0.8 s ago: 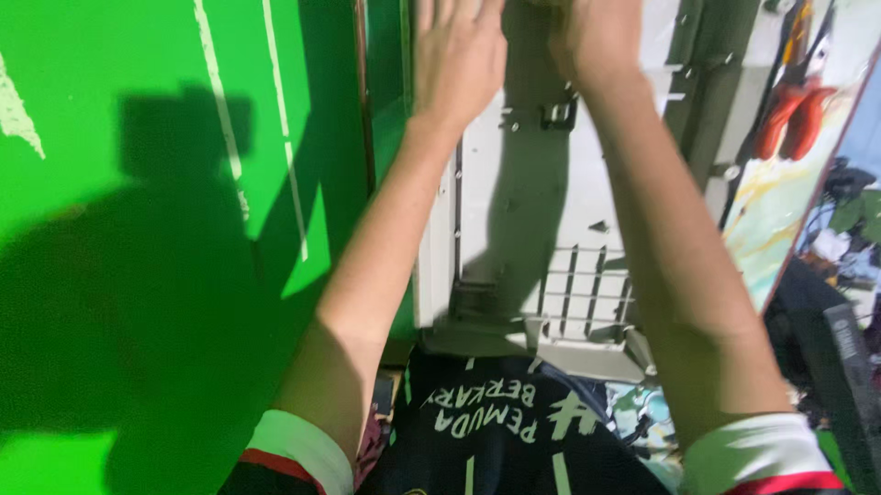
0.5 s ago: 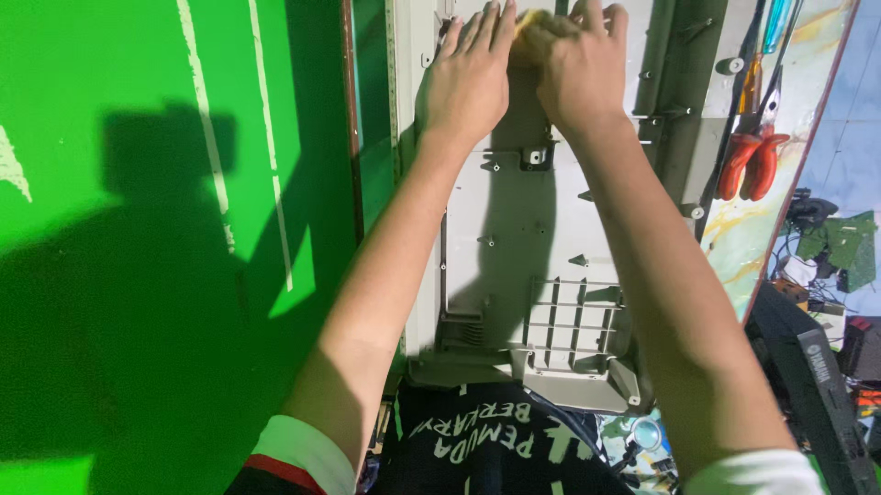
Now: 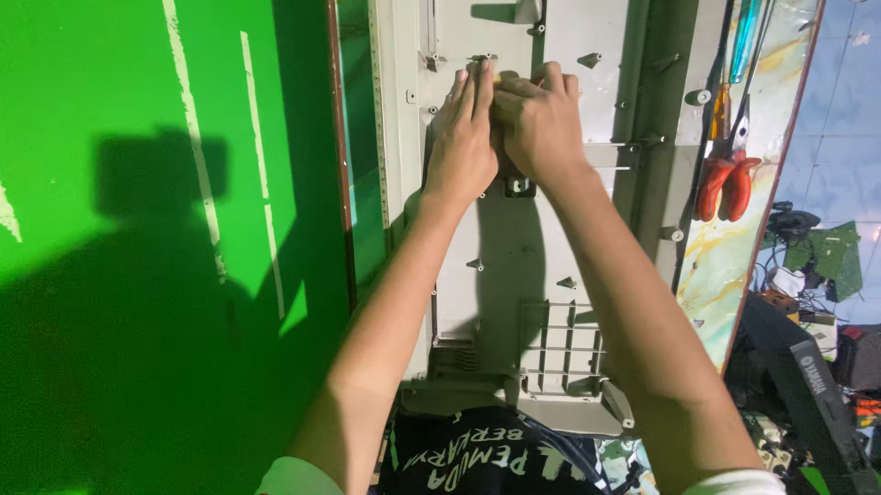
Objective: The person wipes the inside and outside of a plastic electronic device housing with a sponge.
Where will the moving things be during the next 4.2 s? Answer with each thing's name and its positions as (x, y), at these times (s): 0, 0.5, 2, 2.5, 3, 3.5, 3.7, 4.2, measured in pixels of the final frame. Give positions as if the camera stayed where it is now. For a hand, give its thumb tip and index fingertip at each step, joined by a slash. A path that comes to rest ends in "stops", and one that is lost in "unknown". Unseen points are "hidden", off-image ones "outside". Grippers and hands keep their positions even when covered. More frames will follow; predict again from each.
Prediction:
yellow sponge: (504, 91) (549, 79) hidden (609, 152) (804, 349) outside outside outside
left hand: (474, 138)/(480, 66) (493, 145)/(480, 71) (502, 129)/(496, 74) (503, 138)/(494, 82) (648, 310)/(623, 312) outside outside outside
right hand: (517, 106)/(498, 85) (568, 114)/(546, 89) (637, 115)/(638, 108) (622, 169)/(621, 157) (818, 348)/(857, 335) outside outside outside

